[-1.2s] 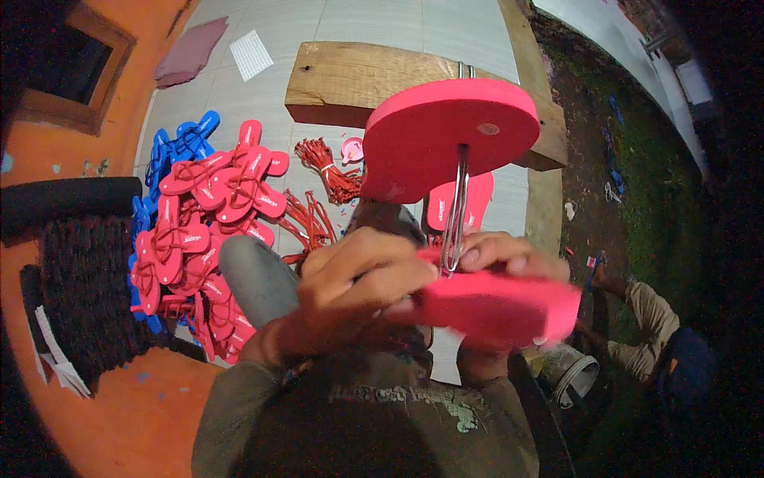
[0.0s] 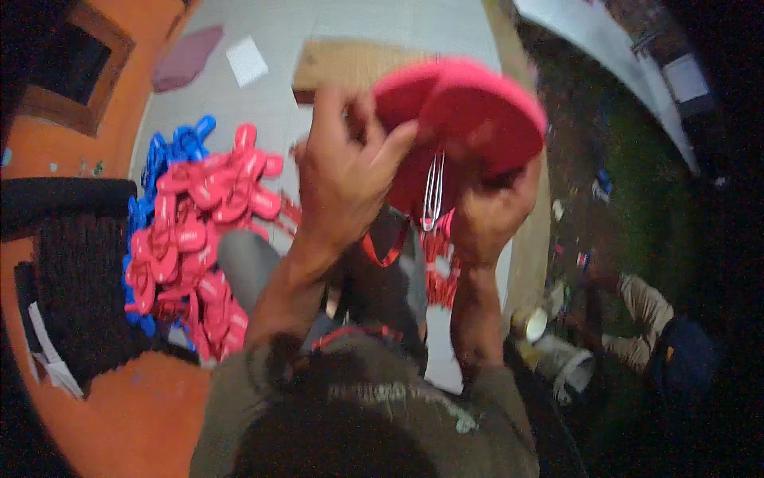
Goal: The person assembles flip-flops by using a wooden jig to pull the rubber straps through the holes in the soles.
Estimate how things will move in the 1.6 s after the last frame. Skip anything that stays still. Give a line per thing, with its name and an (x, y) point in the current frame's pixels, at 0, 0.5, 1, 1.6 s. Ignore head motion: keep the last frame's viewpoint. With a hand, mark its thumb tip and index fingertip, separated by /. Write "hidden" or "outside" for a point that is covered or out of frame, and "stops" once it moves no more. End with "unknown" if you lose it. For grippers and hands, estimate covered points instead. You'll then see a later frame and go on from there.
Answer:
pink flip-flop sole: (460, 137) (447, 155) (450, 149) (447, 149)
red rubber strap: (382, 256) (341, 253) (345, 216) (334, 219)
left hand: (409, 119)/(366, 110) (304, 279)/(309, 268) (299, 178)/(317, 167) (273, 171)/(285, 153)

